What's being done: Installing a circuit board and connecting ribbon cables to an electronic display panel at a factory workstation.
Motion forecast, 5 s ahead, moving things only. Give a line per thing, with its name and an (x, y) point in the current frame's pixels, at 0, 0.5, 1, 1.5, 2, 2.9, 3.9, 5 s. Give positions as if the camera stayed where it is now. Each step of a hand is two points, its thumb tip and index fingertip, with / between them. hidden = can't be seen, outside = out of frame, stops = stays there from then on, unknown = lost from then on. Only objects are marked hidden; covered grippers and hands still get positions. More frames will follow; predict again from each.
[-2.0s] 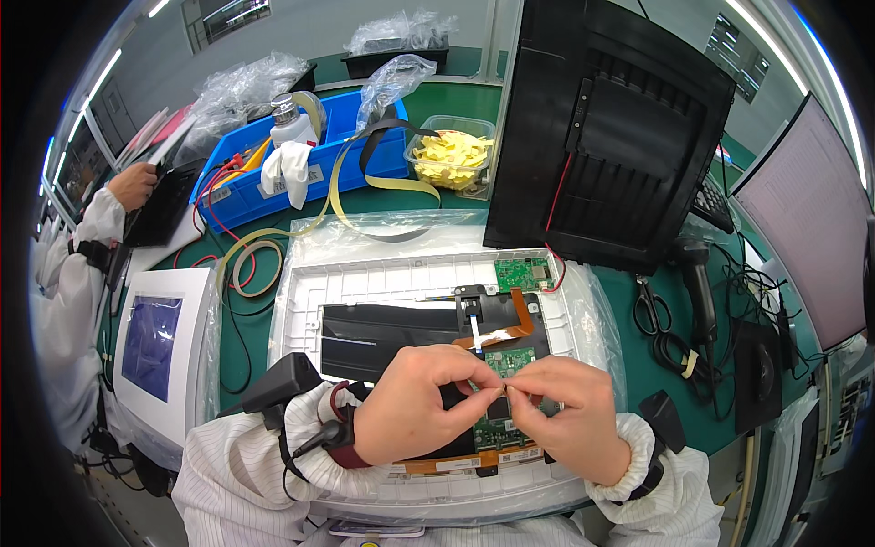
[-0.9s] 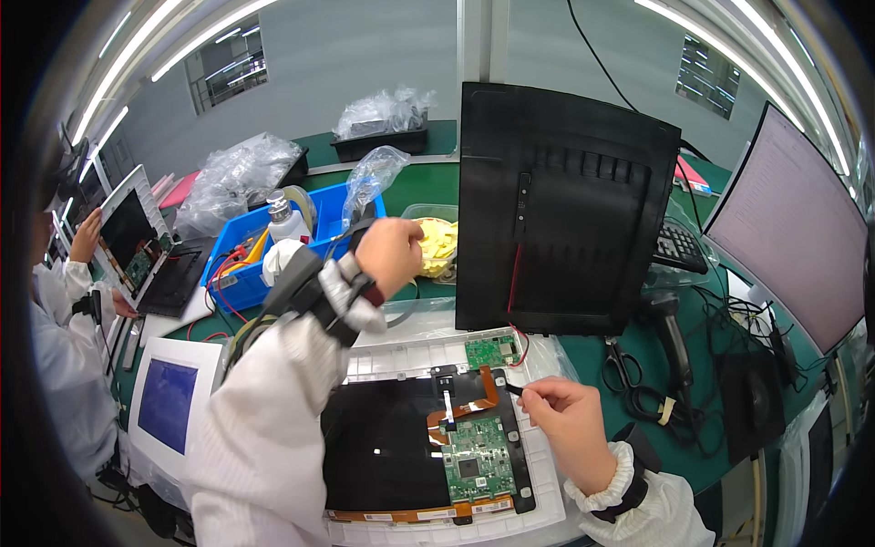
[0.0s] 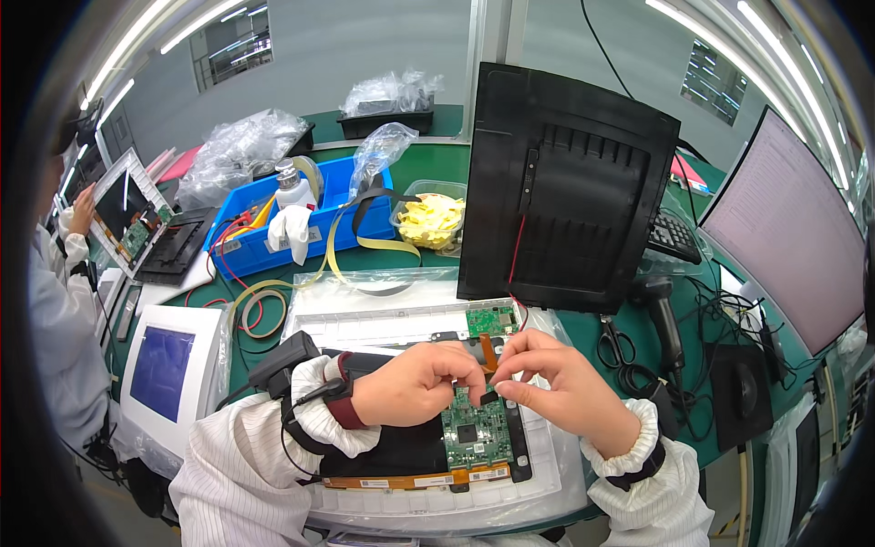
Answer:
short piece of black tape: (488, 397) (493, 335) (485, 331) (485, 331) (491, 331) (486, 331) hidden hidden
left hand: (441, 392)/(475, 401) (447, 348)/(472, 345) (452, 343)/(473, 335) (451, 345)/(472, 337) (455, 349)/(480, 335) (450, 350)/(479, 330) (352, 216)/(334, 205) (371, 330)/(376, 321)
right hand: (501, 393)/(500, 382) (503, 332)/(510, 326) (495, 328)/(501, 324) (495, 328)/(502, 324) (494, 327)/(502, 324) (511, 342)/(497, 329) (521, 339)/(512, 334) (487, 324)/(459, 333)

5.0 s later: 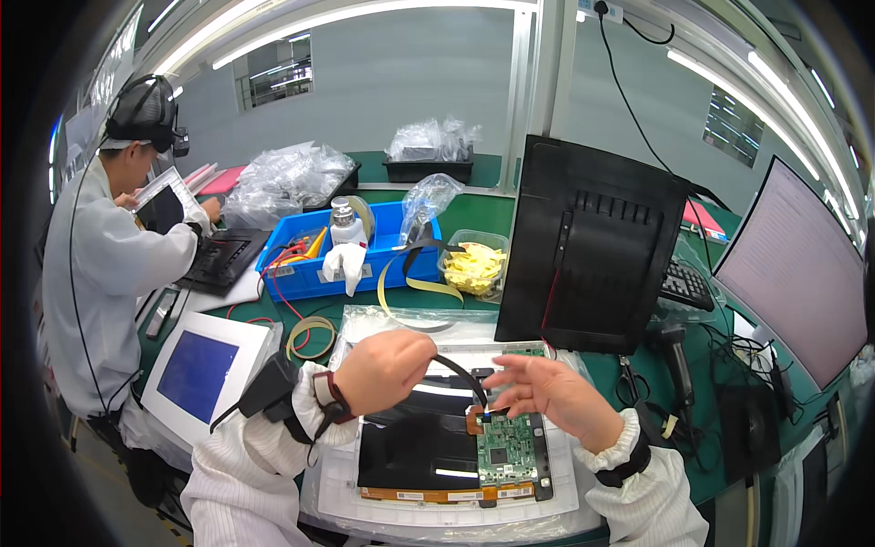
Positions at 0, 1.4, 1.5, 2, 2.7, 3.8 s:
roll of black tape with a loose yellow-backed tail: (312, 338) (317, 341) (317, 339) (318, 340) (320, 340) (330, 337)
left hand: (421, 361)/(429, 353) (504, 437)/(503, 435) (502, 438)/(501, 436) (502, 442)/(501, 440) (498, 447)/(496, 446) (502, 451)/(502, 446)
right hand: (525, 361)/(500, 368) (544, 412)/(529, 424) (543, 411)/(527, 425) (522, 437)/(519, 434) (511, 450)/(513, 445) (519, 451)/(511, 448)

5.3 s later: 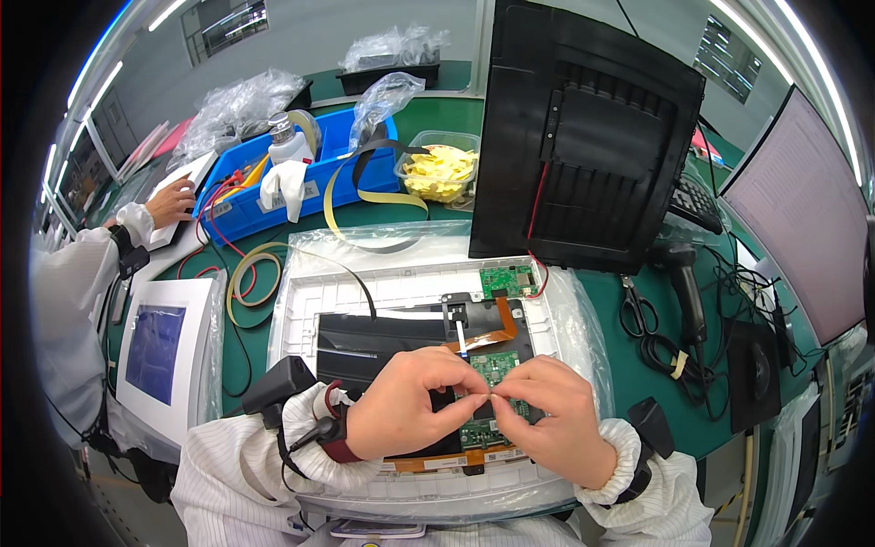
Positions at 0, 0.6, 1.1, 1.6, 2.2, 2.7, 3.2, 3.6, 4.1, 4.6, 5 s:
short piece of black tape: (491, 392) (576, 328) (567, 323) (565, 326) (551, 327) (514, 322) (507, 330) (509, 337) (503, 337) (508, 336) (490, 340)
small yellow tape backing strip: (488, 392) (447, 237) (436, 156) hidden hidden hidden hidden hidden hidden hidden hidden
left hand: (478, 405)/(479, 397) (421, 246)/(420, 249) (426, 150)/(429, 149) (523, 309)/(525, 302) (509, 319)/(515, 313) (499, 314)/(489, 308) (493, 323)/(487, 321) (497, 336)/(493, 330) (483, 322)/(469, 317) (456, 344)/(495, 329) (340, 259)/(373, 245)
right hand: (498, 403)/(500, 391) (575, 337)/(568, 339) (563, 333)/(555, 334) (553, 335)/(551, 334) (549, 332)/(548, 336) (514, 328)/(521, 330) (512, 331)/(523, 336) (513, 339)/(523, 342) (516, 337)/(529, 344) (519, 331)/(542, 328) (509, 339)/(537, 330)

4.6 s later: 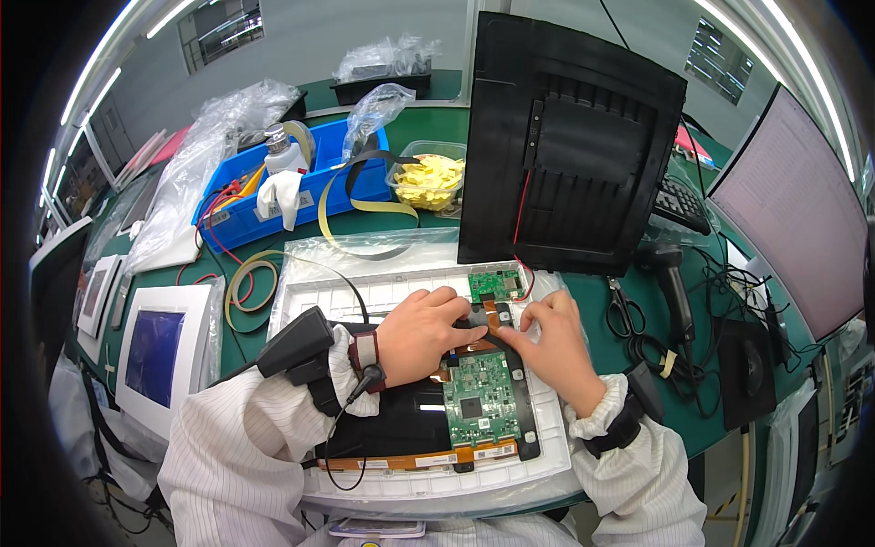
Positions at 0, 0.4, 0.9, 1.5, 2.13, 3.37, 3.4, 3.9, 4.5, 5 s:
roll of black tape with a loose yellow-backed tail: (250, 286) (250, 286) (247, 282) (230, 301) (241, 297) stops
left hand: (446, 347)/(483, 331) (333, 265)/(364, 252) (347, 286)/(359, 271) (404, 366)/(429, 339) (427, 385)/(422, 382) (434, 408)/(429, 406) (434, 408)/(429, 406) (342, 263)/(342, 270) (442, 413)/(445, 403) (438, 404)/(441, 398)
right hand: (507, 334)/(529, 330) (497, 342)/(525, 332) (517, 335)/(534, 327) (464, 380)/(455, 384) (462, 383)/(458, 376) (452, 403)/(460, 402) (453, 403)/(461, 403) (450, 405)/(442, 401) (460, 406)/(454, 399) (460, 395)/(463, 380)

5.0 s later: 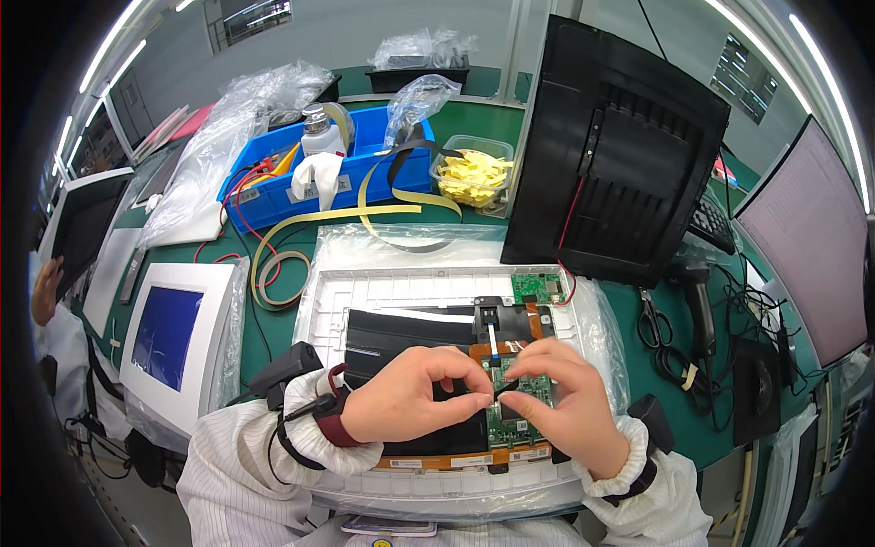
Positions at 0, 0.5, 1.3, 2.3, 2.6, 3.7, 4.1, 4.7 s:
short piece of black tape: (503, 391) (497, 392) (557, 331) (538, 343) (524, 336) (486, 344) (484, 342) (493, 346)
left hand: (484, 405)/(486, 399) (486, 402)/(489, 395) (442, 147)/(442, 144) (525, 353)/(532, 338) (505, 338)/(507, 327) (473, 340)/(473, 334) (475, 341)/(473, 334) (482, 344)/(481, 337)
right hand: (506, 396)/(509, 382) (503, 403)/(509, 395) (568, 334)/(558, 332) (552, 342)/(539, 339) (547, 345)/(533, 342) (493, 348)/(503, 348) (490, 347)/(500, 343) (501, 348)/(503, 344)

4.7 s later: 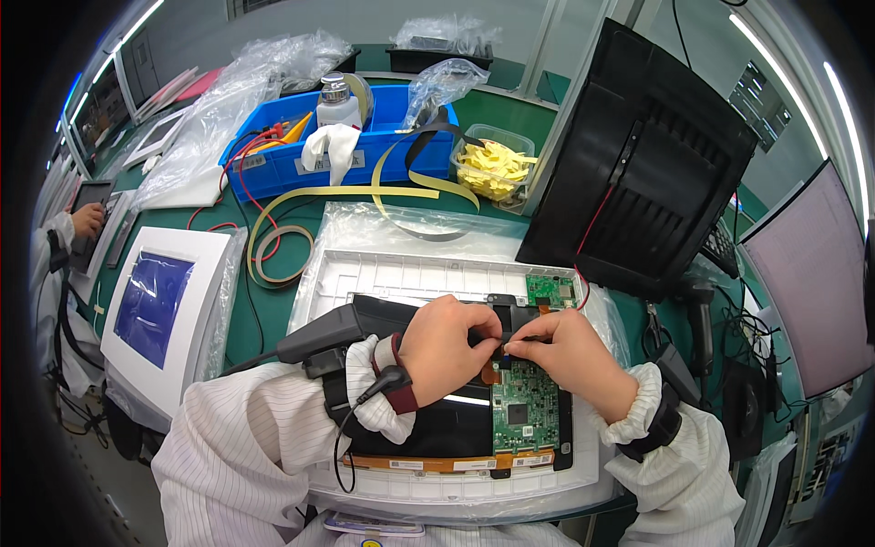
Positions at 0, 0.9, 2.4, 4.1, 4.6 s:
left hand: (491, 343)/(490, 336) (496, 350)/(495, 343) (495, 354)/(494, 348) (459, 358)/(497, 344) (444, 345)/(497, 356)

